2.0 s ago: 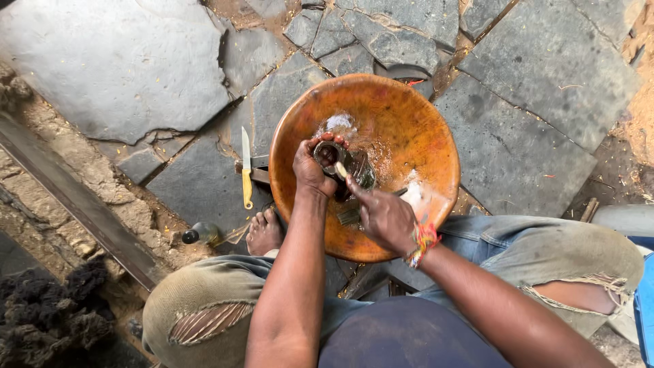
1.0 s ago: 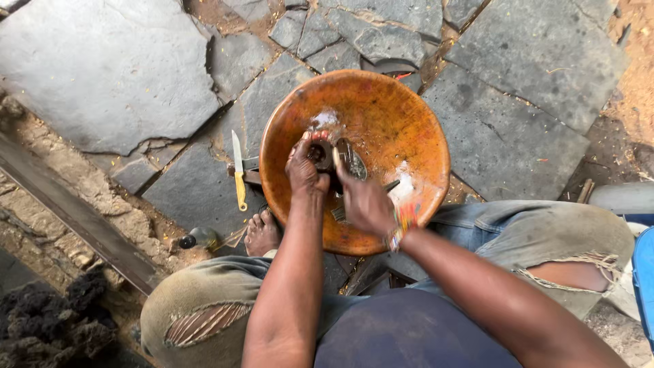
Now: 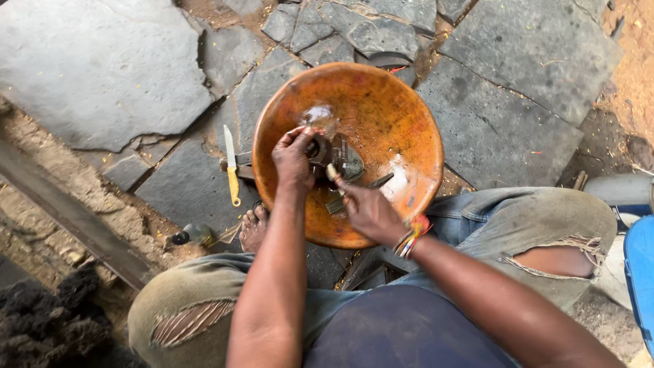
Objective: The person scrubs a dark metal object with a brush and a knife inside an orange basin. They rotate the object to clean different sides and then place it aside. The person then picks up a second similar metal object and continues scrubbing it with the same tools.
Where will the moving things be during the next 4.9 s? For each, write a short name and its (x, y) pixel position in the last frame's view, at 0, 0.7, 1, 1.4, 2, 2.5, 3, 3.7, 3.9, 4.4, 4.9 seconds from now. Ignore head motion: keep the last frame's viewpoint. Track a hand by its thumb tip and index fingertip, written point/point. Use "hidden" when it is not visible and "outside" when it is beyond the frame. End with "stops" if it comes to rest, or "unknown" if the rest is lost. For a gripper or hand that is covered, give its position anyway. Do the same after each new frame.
dark metal flanged housing: (326, 154) (324, 151) (328, 151) (324, 151) (339, 153) (343, 156) (326, 152) stops
cream toothbrush: (336, 179) (324, 162) (336, 158) (324, 163) (355, 152) (362, 161) (370, 167) (348, 147) (345, 135) (341, 138) (334, 159)
left hand: (310, 131)/(306, 128) (293, 127)/(300, 126) (295, 128)/(307, 128) (291, 129)/(305, 129) (327, 139)/(328, 136) (328, 134)/(329, 129) (295, 133)/(297, 129) (302, 131)/(303, 128) stops
right hand: (349, 195)/(339, 172) (337, 189)/(330, 168) (337, 181)/(335, 162) (342, 193)/(328, 170) (373, 173)/(359, 155) (380, 182)/(363, 162) (386, 185)/(374, 172) (367, 169)/(348, 149) (366, 159)/(348, 138) (365, 161)/(348, 144) (362, 175)/(338, 159)

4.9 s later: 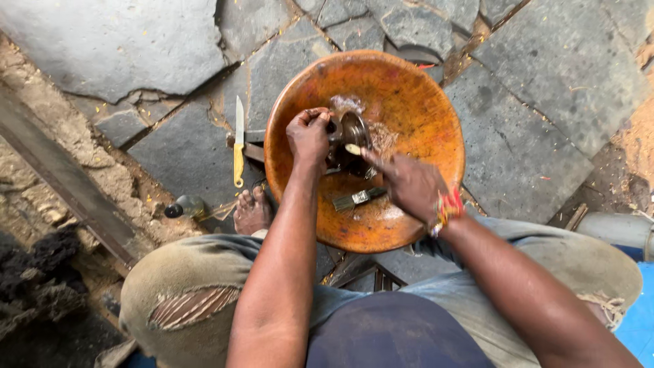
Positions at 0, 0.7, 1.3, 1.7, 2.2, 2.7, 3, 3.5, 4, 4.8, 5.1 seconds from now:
dark metal flanged housing: (347, 140) (358, 144) (363, 149) (366, 144) (364, 141) (370, 138) (368, 134) (363, 142) (364, 148) (352, 123) (352, 122)
cream toothbrush: (361, 152) (367, 132) (371, 142) (378, 173) (370, 173) (391, 141) (374, 170) (361, 176) (387, 181) (372, 147) (350, 172)
left hand: (326, 113)/(327, 110) (337, 120)/(341, 114) (344, 121)/(347, 115) (336, 120)/(341, 115) (338, 120)/(344, 114) (390, 118)/(363, 113) (375, 108)/(352, 108) (358, 113)/(331, 127) (348, 122)/(328, 133) (345, 109)/(319, 115) (346, 108)/(313, 107)
right hand: (387, 174)/(365, 153) (382, 155)/(367, 132) (388, 166)/(374, 145) (389, 202)/(379, 180) (389, 188)/(373, 173) (401, 170)/(391, 150) (381, 186)/(370, 171) (385, 189)/(362, 174) (389, 193)/(385, 177) (388, 160)/(372, 140) (374, 183)/(352, 164)

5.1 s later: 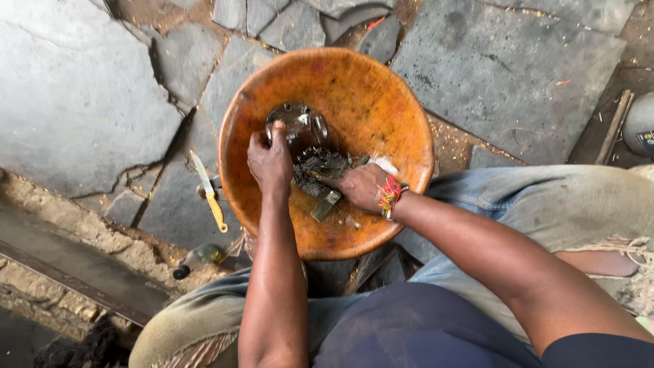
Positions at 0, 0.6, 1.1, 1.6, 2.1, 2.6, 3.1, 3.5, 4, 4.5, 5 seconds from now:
dark metal flanged housing: (298, 129) (293, 133) (292, 137) (293, 134) (298, 132) (299, 134) (304, 137) (305, 140) (302, 135) stops
cream toothbrush: (319, 178) (327, 147) (325, 145) (315, 167) (310, 160) (318, 161) (324, 142) (308, 167) (313, 127) (317, 126) (321, 130)
left hand: (281, 123)/(257, 131) (271, 127)/(247, 132) (264, 135)/(247, 138) (270, 131)/(259, 146) (273, 131)/(266, 143) (277, 133)/(263, 141) (283, 138)/(289, 158) (283, 139)/(289, 151) (282, 142)/(286, 149) (289, 136)/(288, 146) (288, 136)/(278, 144)
right hand: (346, 179)/(318, 169) (347, 157)/(323, 146) (342, 156)/(326, 145) (344, 175)/(313, 154) (336, 170)/(305, 159) (347, 165)/(324, 160) (342, 164)/(332, 161) (328, 182)/(315, 172) (324, 145)/(314, 136) (344, 147)/(326, 132) (338, 146)/(329, 138)

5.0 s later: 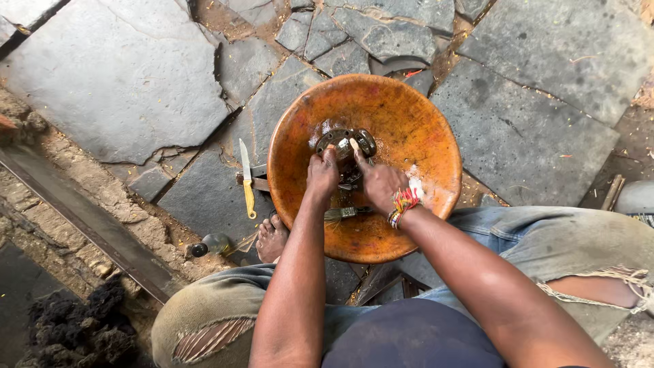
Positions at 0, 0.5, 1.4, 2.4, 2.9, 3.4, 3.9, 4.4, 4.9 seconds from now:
dark metal flanged housing: (343, 150) (343, 152) (346, 149) (348, 150) (344, 153) (348, 152) (373, 161) (350, 148) (346, 161)
cream toothbrush: (357, 150) (358, 152) (343, 151) (347, 166) (368, 173) (397, 162) (416, 150) (370, 121) (380, 160)
left hand: (330, 147)/(314, 154) (331, 148)/(322, 157) (329, 151)/(334, 159) (330, 150)/(335, 158) (328, 148)/(324, 154) (341, 160)/(336, 157) (339, 152)/(354, 158) (348, 156)/(365, 156) (310, 149)/(332, 140)
right hand: (369, 167)/(361, 159) (375, 177)/(358, 155) (355, 172)/(342, 155) (357, 176)/(347, 166) (383, 194)/(373, 181) (393, 173)/(392, 168) (399, 151)/(394, 151) (356, 146)/(372, 146) (395, 183)/(386, 174)

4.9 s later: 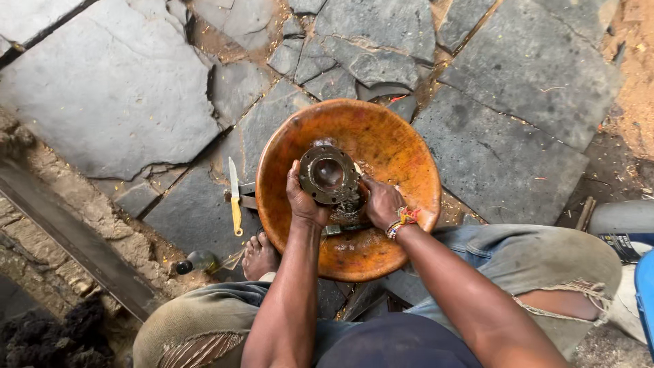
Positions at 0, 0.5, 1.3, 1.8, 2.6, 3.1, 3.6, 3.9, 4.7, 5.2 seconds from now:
cream toothbrush: (361, 174) (341, 162) (329, 162) (333, 169) (340, 179) (336, 197) (328, 191) (383, 173) (356, 181) (354, 181)
right hand: (375, 196)/(366, 187) (355, 185)/(346, 168) (341, 183)/(328, 170) (345, 191)/(336, 178) (363, 195)/(340, 185) (344, 205)/(326, 193) (333, 202)/(319, 187) (387, 186)/(385, 167) (364, 203)/(364, 187) (363, 204)/(361, 203)

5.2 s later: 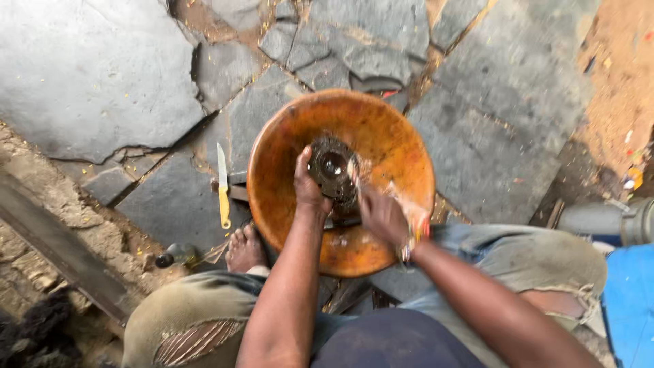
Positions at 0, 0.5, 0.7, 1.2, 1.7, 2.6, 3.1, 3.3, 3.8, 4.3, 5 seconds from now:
dark metal flanged housing: (333, 168) (332, 163) (333, 156) (334, 166) (332, 167) (340, 170) (337, 147) (334, 144) (337, 149) (342, 156) (336, 154)
cream toothbrush: (355, 176) (343, 195) (320, 161) (321, 176) (334, 154) (352, 165) (355, 160) (354, 201) (358, 204) (354, 174) (381, 196)
left hand: (307, 147)/(320, 143) (297, 144)/(316, 138) (298, 144)/(316, 139) (304, 149)/(324, 141) (301, 148)/(326, 144) (318, 151)/(329, 148) (333, 146)/(337, 139) (329, 142)/(334, 134) (335, 145)/(338, 143) (328, 143)/(341, 142) (317, 136)/(331, 137)
right hand: (363, 199)/(361, 199) (357, 215)/(337, 191) (336, 180)/(317, 158) (345, 191)/(324, 168) (347, 177)/(328, 152) (374, 175)/(347, 161) (372, 180)/(355, 157) (347, 194)/(341, 179) (349, 190)/(340, 180) (377, 192)/(353, 177) (377, 194)/(372, 177)

